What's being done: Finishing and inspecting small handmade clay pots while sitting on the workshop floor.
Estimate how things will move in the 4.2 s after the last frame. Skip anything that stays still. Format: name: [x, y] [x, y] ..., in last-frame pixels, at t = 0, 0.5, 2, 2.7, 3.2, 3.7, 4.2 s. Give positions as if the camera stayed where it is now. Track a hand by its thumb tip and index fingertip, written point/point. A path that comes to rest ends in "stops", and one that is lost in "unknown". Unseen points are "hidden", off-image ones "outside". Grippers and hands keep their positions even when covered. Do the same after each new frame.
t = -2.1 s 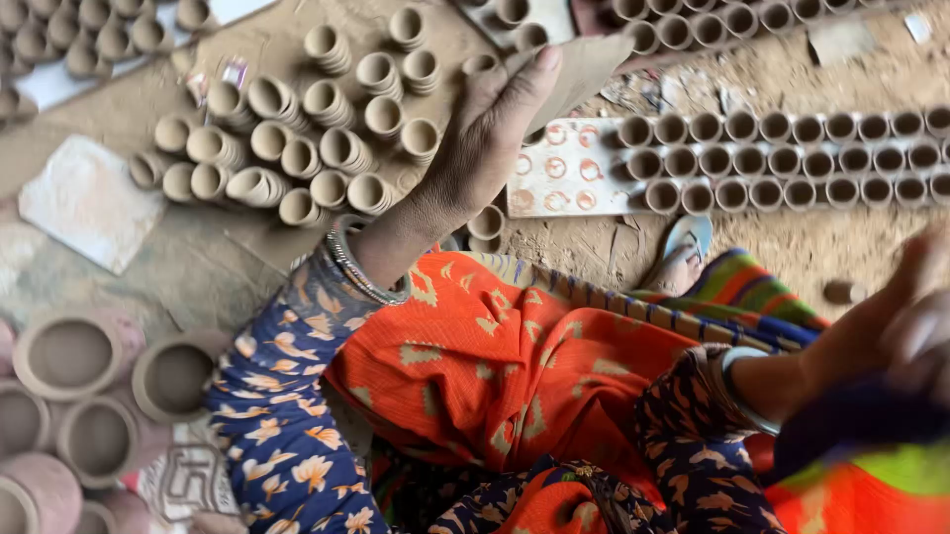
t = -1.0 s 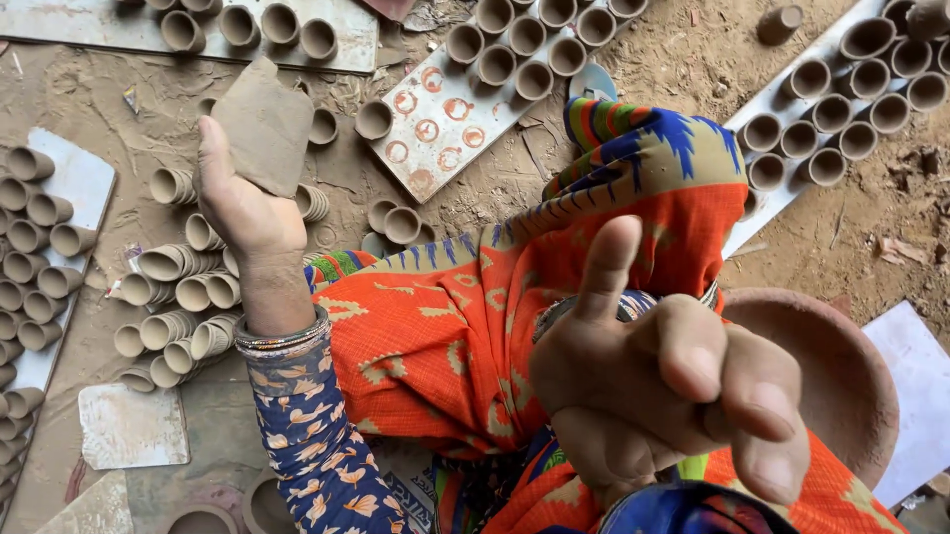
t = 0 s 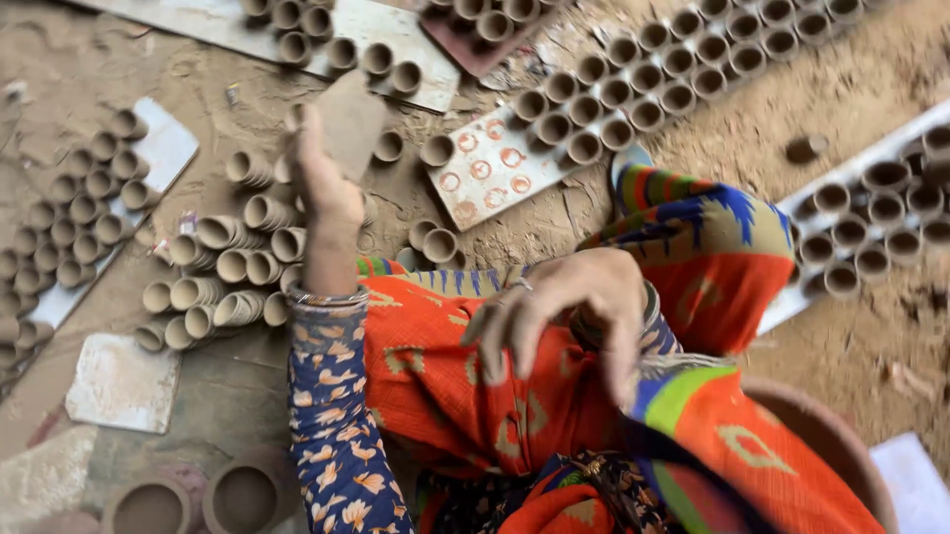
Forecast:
flat clay shard: [350, 122] [306, 112] [423, 137] [456, 138] [448, 150] [476, 133] [444, 126]
dark brown clay cup: [585, 150] [585, 150] [585, 150] [585, 150] [585, 150] [598, 142] [546, 120]
left hand: [303, 113]/[329, 93] [255, 110]/[285, 89] [386, 120]/[428, 112] [415, 133]/[445, 115] [419, 134]/[450, 128] [451, 117]/[479, 117] [418, 113]/[450, 111]
right hand: [589, 393]/[512, 360] [436, 487]/[413, 453] outside [809, 167]/[778, 209] [634, 115]/[632, 123] [583, 174]/[601, 156] [575, 135]/[546, 139]

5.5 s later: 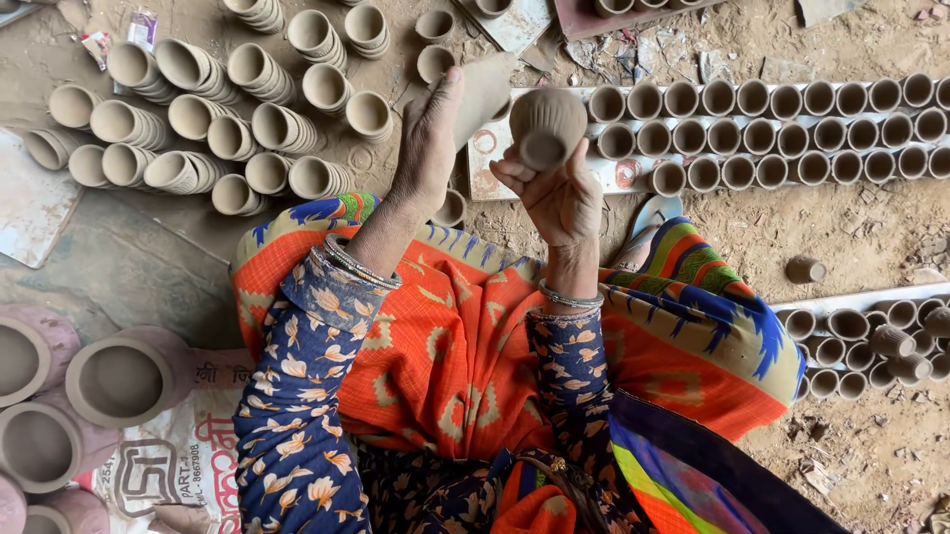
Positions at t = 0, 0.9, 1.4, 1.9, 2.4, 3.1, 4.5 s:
flat clay shard: [482, 92] [489, 108] [489, 112] [467, 102] [470, 138] [472, 159] [495, 167]
dark brown clay cup: [546, 128] [590, 202] [604, 198] [613, 175] [665, 182] [660, 187] [674, 181]
left hand: [445, 71]/[477, 80] [452, 97]/[479, 120] [452, 103]/[484, 104] [443, 98]/[470, 83] [473, 190]/[470, 189] [475, 190]/[478, 161] [480, 238]/[484, 213]
right hand: [589, 143]/[540, 120] [613, 153]/[560, 191] [614, 155]/[584, 189] [635, 148]/[600, 143] [683, 169]/[668, 155] [681, 177]/[661, 158] [690, 172]/[667, 154]

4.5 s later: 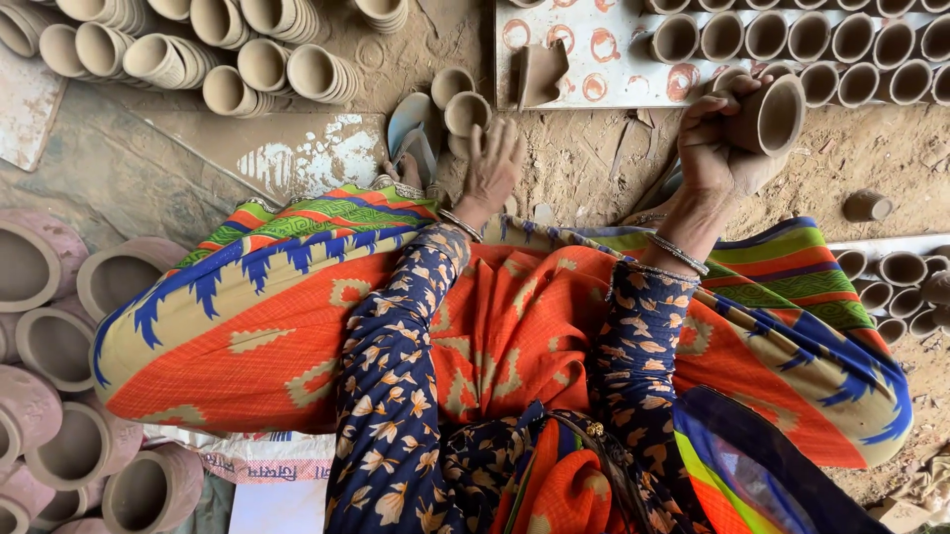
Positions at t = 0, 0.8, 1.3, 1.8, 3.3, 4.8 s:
dark brown clay cup: [766, 116] [753, 126] [746, 122] [734, 137] [693, 147] [531, 142]
small patterned clay bowl: [468, 114] [383, 98] [417, 64] stops
left hand: [511, 157]/[518, 128] [401, 95]/[355, 81] [444, 107]/[446, 101] [536, 140]/[546, 119] [544, 170]/[546, 170] [502, 140]/[499, 149]
right hand: [792, 105]/[768, 77] [782, 110]/[756, 84] [776, 114]/[748, 85] [761, 129]/[740, 104] [732, 118]/[683, 109] [552, 113]/[511, 84]

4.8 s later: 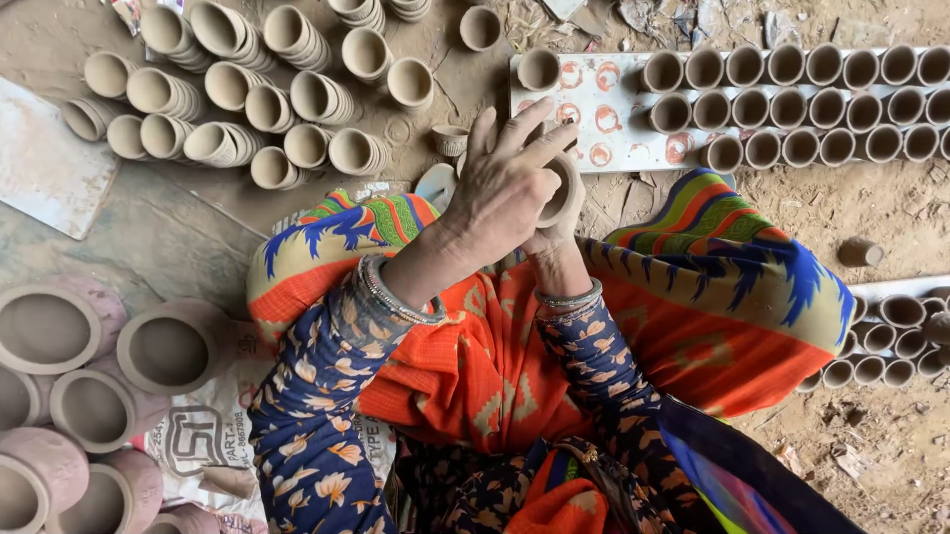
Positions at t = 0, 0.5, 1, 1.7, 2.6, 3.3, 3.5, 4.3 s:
left hand: [543, 176]/[540, 185] [555, 179]/[553, 181] [570, 185]/[565, 183] [567, 189]/[565, 187] [586, 181]/[590, 171] [564, 181]/[565, 168] [567, 189]/[557, 193] [558, 195]/[558, 194]
right hand: [575, 164]/[539, 142] [582, 158]/[552, 146] [591, 165]/[555, 147] [585, 161]/[552, 148] [586, 163]/[549, 152] [587, 171]/[551, 153] [587, 168]/[552, 154] [574, 171]/[548, 163]

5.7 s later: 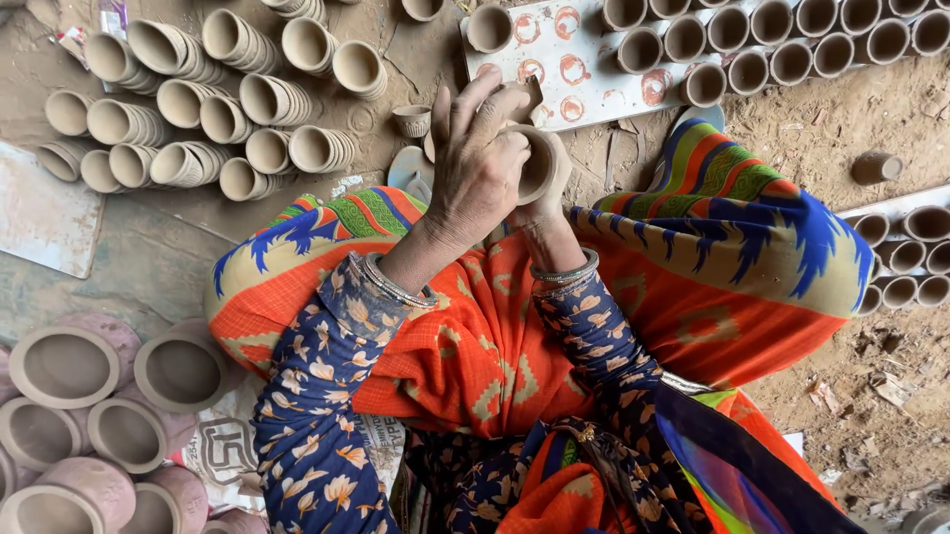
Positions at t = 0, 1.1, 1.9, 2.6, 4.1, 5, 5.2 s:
dark brown clay cup: [533, 163] [534, 177] [553, 139] [599, 121] [558, 149] [535, 159] [535, 164]
left hand: [525, 147]/[518, 150] [517, 137]/[514, 126] [440, 63]/[458, 65] [462, 102]/[479, 102] [505, 155]/[514, 123] [524, 157]/[520, 153] [529, 175]/[521, 177]
right hand: [543, 138]/[515, 130] [533, 138]/[499, 167] [515, 147]/[518, 133] [645, 122]/[596, 70] [608, 118]/[548, 106] [566, 127]/[532, 124] [567, 132]/[532, 133]

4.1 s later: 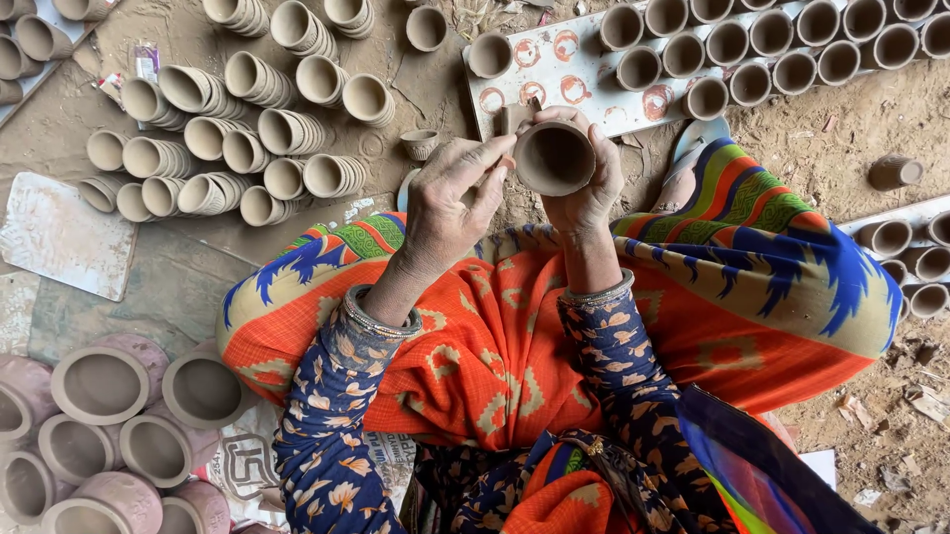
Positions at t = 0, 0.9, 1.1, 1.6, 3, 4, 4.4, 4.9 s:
dark brown clay cup: [555, 159] [533, 169] [534, 174] [527, 181] [524, 179] stops
left hand: [501, 168]/[507, 136] [521, 168]/[517, 165] [528, 185]/[520, 188] [515, 187]/[510, 189] [514, 196]/[511, 191] [515, 193]/[512, 186] [505, 185]/[504, 187] [509, 187]/[507, 185]
right hand: [604, 126]/[544, 116] [563, 136]/[530, 134] [565, 141]/[531, 143] [551, 151]/[519, 153] [551, 151]/[524, 150] stops

